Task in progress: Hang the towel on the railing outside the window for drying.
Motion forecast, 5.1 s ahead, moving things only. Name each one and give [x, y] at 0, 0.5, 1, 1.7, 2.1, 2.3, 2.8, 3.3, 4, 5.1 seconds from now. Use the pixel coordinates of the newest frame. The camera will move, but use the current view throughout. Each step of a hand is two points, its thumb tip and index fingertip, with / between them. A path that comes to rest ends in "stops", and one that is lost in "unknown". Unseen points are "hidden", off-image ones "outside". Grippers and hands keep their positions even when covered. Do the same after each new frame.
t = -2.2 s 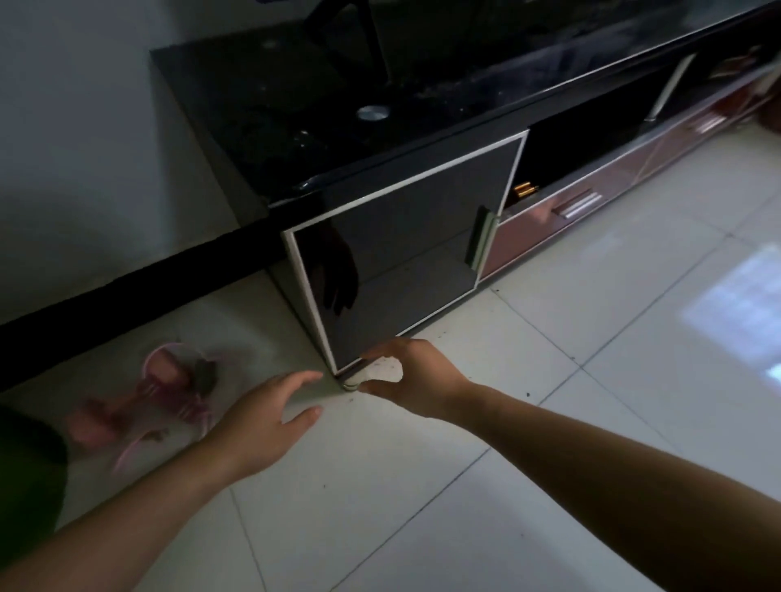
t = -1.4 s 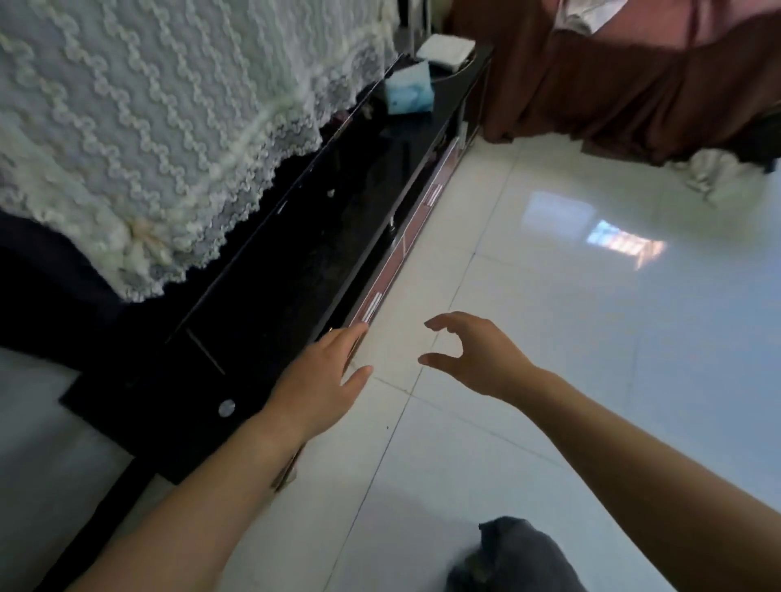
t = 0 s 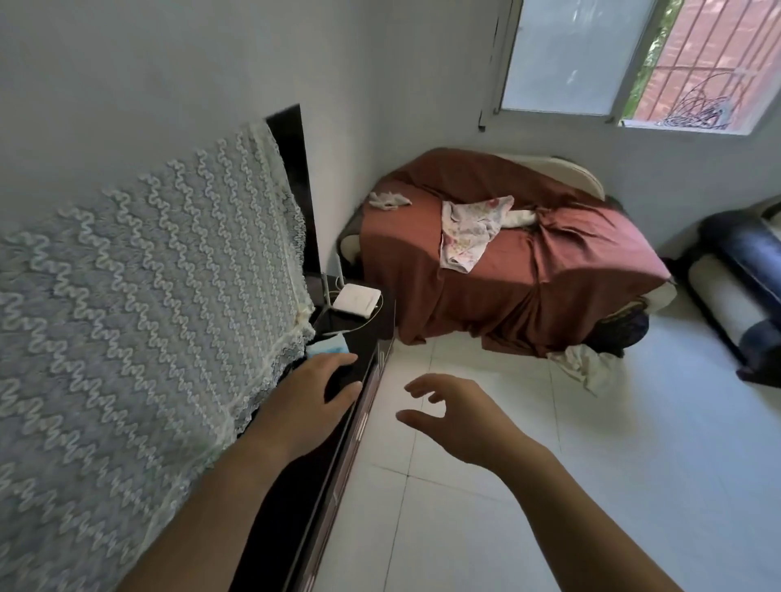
white towel: [586, 366] [586, 366] [586, 366] [586, 366] [586, 366] [586, 366] [586, 366] [586, 366] [586, 366] [633, 326]
left hand: [360, 382]/[359, 352] [463, 269]/[467, 252] [561, 226]/[565, 217] [575, 179]/[581, 174] [629, 190]/[636, 187] [664, 192]/[669, 193] [697, 209]/[704, 212] [646, 277]/[655, 276] [596, 357]/[603, 356] [636, 310]/[646, 308]
right hand: [395, 411]/[401, 385] [477, 291]/[485, 282] [573, 239]/[581, 237] [588, 187]/[599, 188] [646, 193]/[658, 195] [679, 198]/[692, 202] [708, 211]/[719, 216] [657, 284]/[666, 290] [596, 362]/[607, 367] [645, 328]/[647, 326]

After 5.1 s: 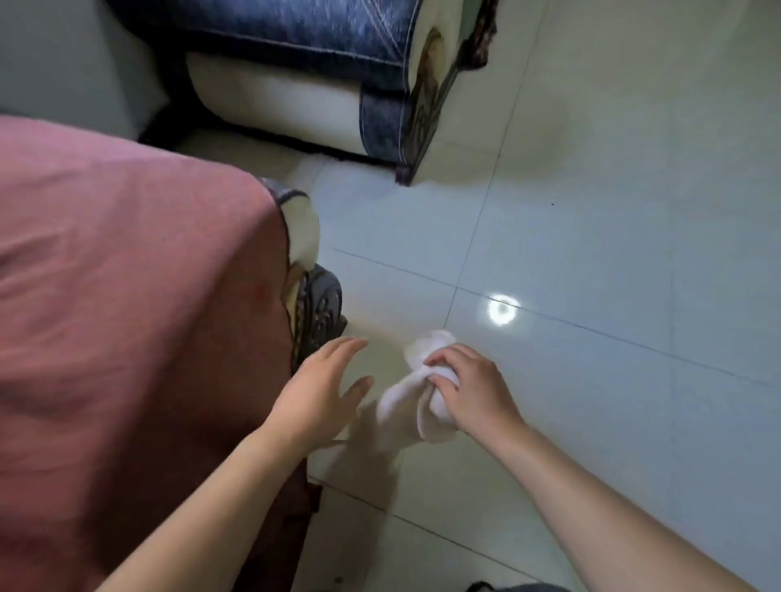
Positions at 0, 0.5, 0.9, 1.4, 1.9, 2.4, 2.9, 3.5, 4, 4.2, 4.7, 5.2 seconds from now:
white towel: [412, 400] hidden hidden hidden outside outside outside outside hidden hidden hidden hidden

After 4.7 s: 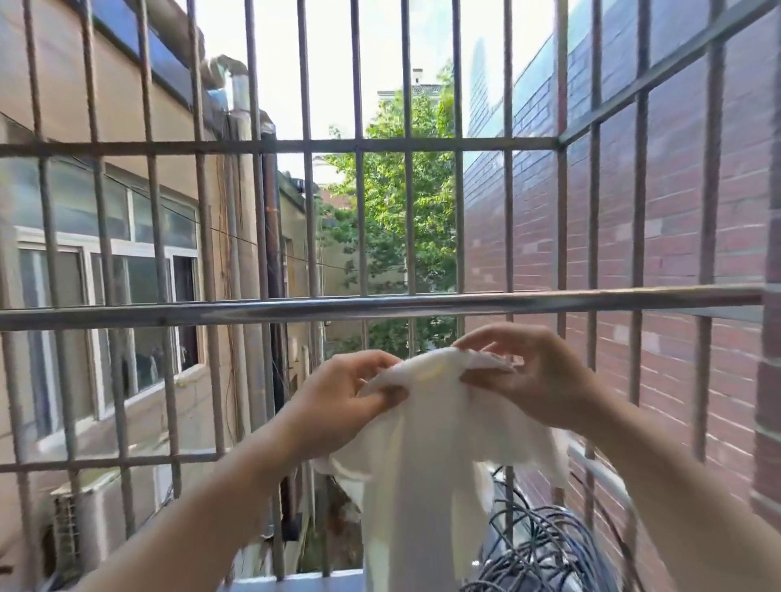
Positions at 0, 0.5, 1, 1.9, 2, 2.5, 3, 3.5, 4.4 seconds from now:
white towel: [430, 458] [398, 378] [409, 334] [398, 375] [397, 379] [411, 355] [395, 377] [394, 376] [392, 393]
left hand: [407, 391]/[415, 381] [395, 291]/[405, 278] [371, 219]/[379, 205] [382, 294]/[384, 287] [377, 307]/[382, 292] [365, 233]/[368, 227] [364, 277]/[364, 276] [363, 294]/[370, 285] [411, 311]/[410, 294]
right hand: [458, 376]/[453, 347] [449, 310]/[449, 279] [425, 240]/[413, 212] [424, 285]/[427, 275] [428, 285]/[428, 273] [435, 232]/[438, 226] [410, 300]/[412, 295] [423, 274]/[421, 271] [424, 295]/[423, 287]

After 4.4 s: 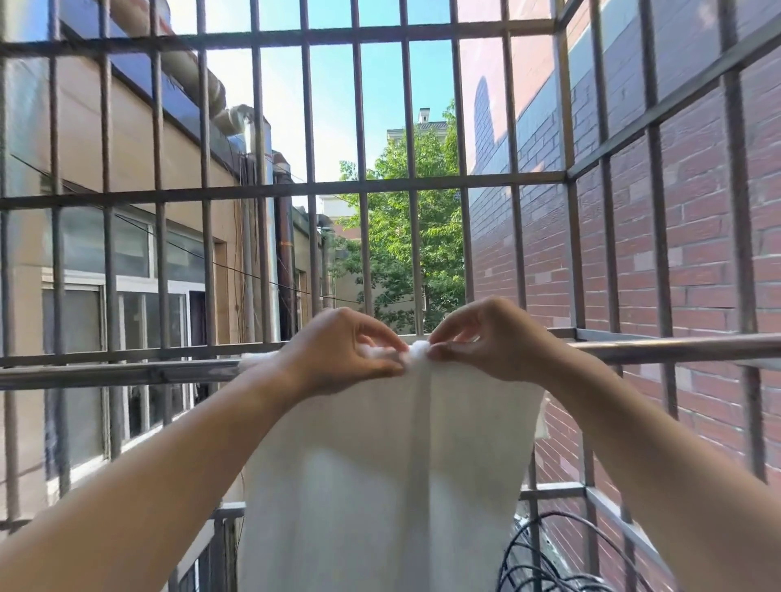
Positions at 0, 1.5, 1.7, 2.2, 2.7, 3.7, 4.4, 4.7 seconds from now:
white towel: [390, 470] [397, 472] [402, 452] [407, 465] [394, 439] [402, 466] [395, 509] [399, 499]
left hand: [411, 372]/[410, 352] [312, 378]/[316, 357] [320, 334]/[320, 324] [338, 337]/[339, 331] [334, 343]/[337, 332] [326, 369]/[328, 354] [344, 377]/[352, 348] [326, 383]/[322, 355]
right hand: [426, 352]/[425, 342] [446, 346]/[446, 343] [457, 328]/[460, 324] [413, 373]/[413, 350] [423, 319]/[422, 312] [447, 356]/[446, 346] [433, 383]/[433, 353] [441, 378]/[445, 354]

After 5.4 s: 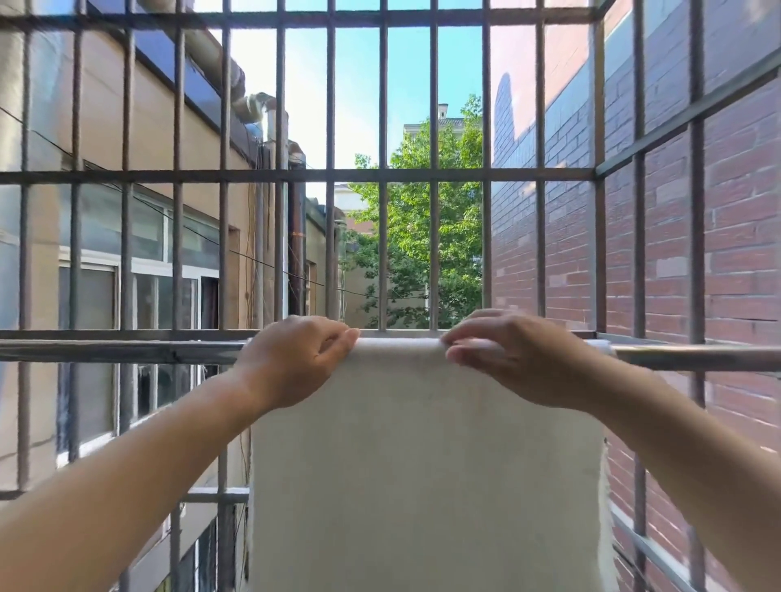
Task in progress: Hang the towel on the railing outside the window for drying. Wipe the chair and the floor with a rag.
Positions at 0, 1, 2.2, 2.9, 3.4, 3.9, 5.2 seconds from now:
white towel: [427, 466] [424, 512] [438, 569] hidden hidden hidden hidden
left hand: [359, 329]/[337, 359] [370, 361]/[360, 330] outside unknown
right hand: [447, 353]/[435, 348] [459, 366]/[451, 325] outside unknown

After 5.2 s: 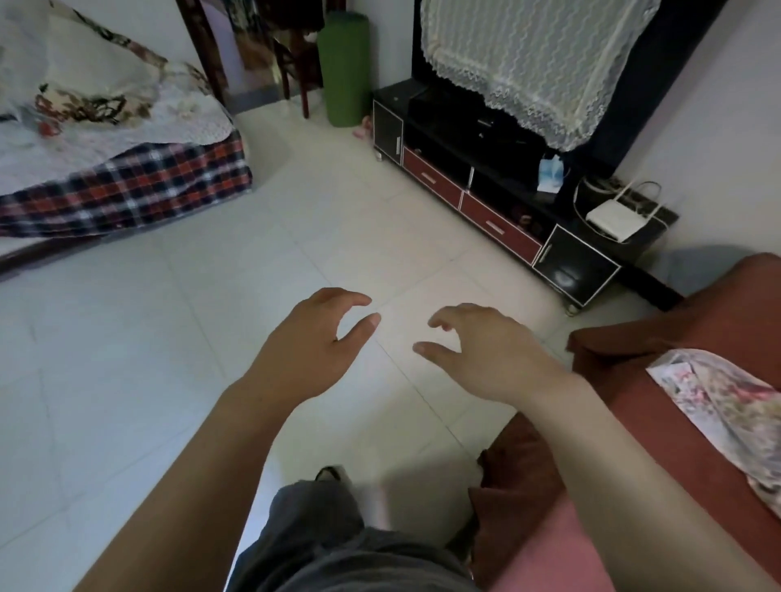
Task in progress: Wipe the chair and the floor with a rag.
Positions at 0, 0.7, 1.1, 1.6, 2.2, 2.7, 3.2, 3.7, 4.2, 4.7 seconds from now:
left hand: [377, 313]/[374, 297] [390, 63]/[394, 65] [390, 14]/[390, 22] outside outside outside outside outside outside [301, 17]/[309, 18]
right hand: [413, 338]/[424, 318] [397, 87]/[401, 87] [401, 10]/[401, 11] outside outside outside outside outside outside [306, 18]/[315, 19]

